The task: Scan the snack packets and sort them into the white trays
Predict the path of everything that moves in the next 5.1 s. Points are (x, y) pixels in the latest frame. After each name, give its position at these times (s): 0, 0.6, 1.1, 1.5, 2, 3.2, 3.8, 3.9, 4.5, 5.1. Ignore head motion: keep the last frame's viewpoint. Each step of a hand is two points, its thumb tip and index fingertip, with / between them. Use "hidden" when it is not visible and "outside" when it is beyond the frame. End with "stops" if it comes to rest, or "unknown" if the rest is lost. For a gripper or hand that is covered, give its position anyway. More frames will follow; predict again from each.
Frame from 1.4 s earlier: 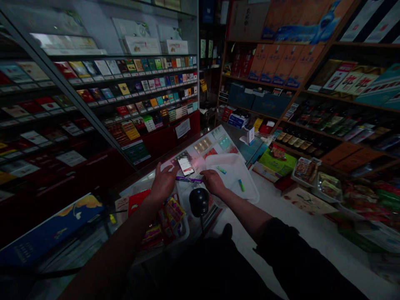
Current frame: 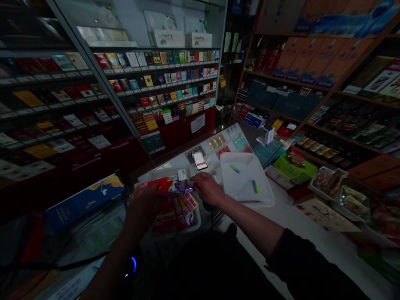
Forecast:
purple snack stick packet: (177, 193) (167, 212) (173, 205) stops
small green and blue candy packet: (235, 168) (235, 168) (235, 168) (235, 168) (235, 168) (239, 167) (241, 167) (242, 166) (237, 159) (220, 166)
left hand: (157, 195)/(161, 186) (148, 216)/(150, 207) (158, 207)/(157, 200) (187, 189)/(186, 188) (221, 172)/(221, 168) (231, 167)/(236, 163) (233, 170)/(238, 163) (233, 171)/(240, 162) (230, 166)/(233, 153) (220, 182)/(216, 163)
right hand: (195, 185)/(190, 182) (187, 201)/(181, 201) unknown

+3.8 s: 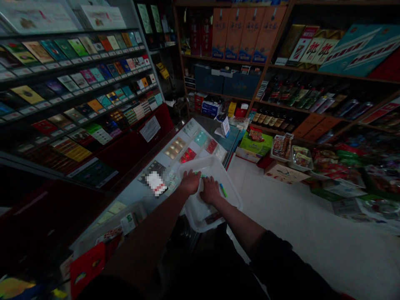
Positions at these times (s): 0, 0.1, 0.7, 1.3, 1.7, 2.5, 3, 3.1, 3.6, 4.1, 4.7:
small green and blue candy packet: (204, 177) (205, 175) (193, 178) (169, 202) (166, 211) (167, 215) (153, 227) (145, 234) (111, 265) stops
left hand: (196, 185)/(200, 173) (196, 186)/(201, 172) (186, 191)/(186, 172) (174, 225)/(163, 200) (174, 233)/(159, 208) (174, 237)/(161, 213) (162, 250)/(143, 227) (155, 258)/(135, 235) (124, 290)/(101, 269) (123, 286)/(110, 264) (161, 248)/(152, 224)
right hand: (201, 193)/(203, 178) (201, 194)/(204, 176) (199, 200)/(198, 176) (174, 225)/(176, 197) (170, 235)/(173, 203) (171, 237)/(176, 206) (159, 255)/(162, 217) (154, 263)/(156, 222) outside/(116, 265) outside/(118, 269) (166, 257)/(165, 223)

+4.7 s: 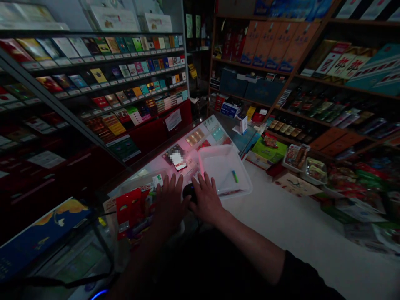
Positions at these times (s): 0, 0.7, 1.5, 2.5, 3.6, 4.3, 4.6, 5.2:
dark red flat snack packet: (230, 193) (232, 191) (233, 189) (227, 179) (220, 165) (202, 161) (192, 166) (188, 173)
left hand: (187, 195)/(182, 177) (228, 203)/(228, 191) (230, 202)/(230, 188) (219, 183)/(224, 183) (206, 167)/(210, 167) (191, 166)/(192, 168) (182, 169)/(183, 171) (177, 175)/(177, 177)
right hand: (190, 203)/(192, 179) (235, 195)/(236, 186) (238, 192)/(235, 186) (230, 185)/(229, 179) (225, 169)/(222, 170) (208, 165)/(207, 164) (200, 168)/(198, 168) (194, 174)/(190, 171)

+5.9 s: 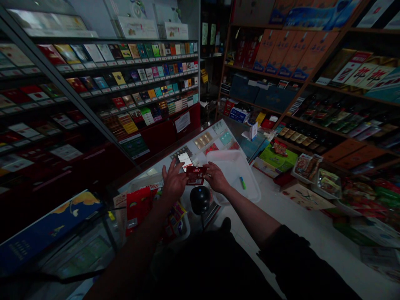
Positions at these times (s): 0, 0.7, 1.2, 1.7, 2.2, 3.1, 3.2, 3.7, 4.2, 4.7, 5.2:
dark red flat snack packet: (196, 175) (196, 173) (195, 173) (197, 175) (196, 174) (204, 168) (204, 171) (204, 176) (205, 172) (195, 172) (169, 188)
left hand: (186, 178)/(187, 180) (185, 178)/(186, 180) (185, 178)/(186, 180) (187, 182)/(188, 183) (186, 180)/(187, 182) (188, 179)/(190, 180) (188, 180)/(189, 181) (188, 182)/(189, 184) (187, 179)/(189, 181) (173, 180)/(176, 181) (142, 195)/(146, 195)
right hand: (204, 175)/(199, 173) (203, 179)/(199, 178) (201, 181)/(196, 179) (203, 182)/(199, 178) (201, 181)/(197, 179) (207, 174)/(204, 173) (206, 177)/(204, 174) (208, 179)/(206, 176) (209, 175)/(206, 172) (202, 172)/(200, 165) (182, 189)/(182, 188)

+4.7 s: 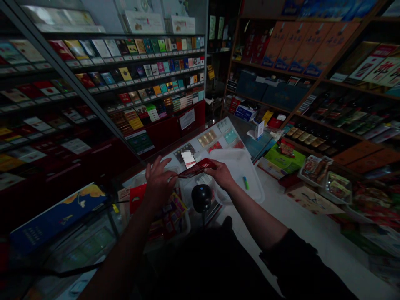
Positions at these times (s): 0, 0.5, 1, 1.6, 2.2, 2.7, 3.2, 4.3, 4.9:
dark red flat snack packet: (197, 169) (170, 185) (157, 205) (165, 205) (160, 203) stops
small green and blue candy packet: (246, 182) (246, 182) (246, 182) (246, 182) (246, 182) hidden hidden (240, 171) (231, 168)
left hand: (175, 177)/(177, 178) (144, 190)/(147, 190) (136, 208)/(142, 205) (149, 200)/(153, 195) (202, 186)/(205, 177) (239, 190)/(243, 184) unknown
right hand: (204, 170)/(202, 163) (184, 187)/(184, 185) (174, 209)/(171, 205) (179, 217)/(170, 206) (218, 194)/(213, 183) (246, 183)/(242, 175) (246, 179)/(244, 177) (247, 169)/(245, 165) (241, 167)/(240, 165)

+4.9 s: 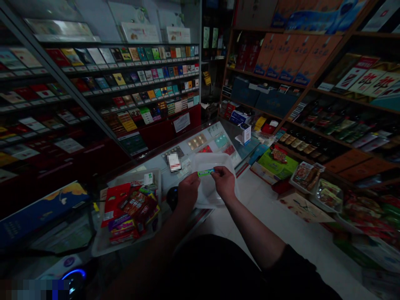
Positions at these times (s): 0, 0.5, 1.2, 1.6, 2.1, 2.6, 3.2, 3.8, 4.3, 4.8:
small green and blue candy packet: (206, 172) (189, 173) (183, 176) (181, 174) (179, 176) (180, 179) (180, 181) (180, 181) (178, 180) (156, 185)
left hand: (200, 179)/(200, 174) (181, 177)/(183, 173) (175, 179)/(175, 175) (172, 178)/(174, 174) (174, 185)/(173, 176) (178, 192)/(175, 178) (176, 194)/(174, 179) stops
right hand: (212, 172)/(213, 169) (197, 172)/(198, 171) (188, 177)/(191, 173) (186, 177)/(187, 175) (183, 178)/(186, 174) (183, 180)/(187, 178) (184, 182)/(186, 179) (182, 183)/(186, 180) (181, 182)/(184, 178) (157, 198)/(162, 181)

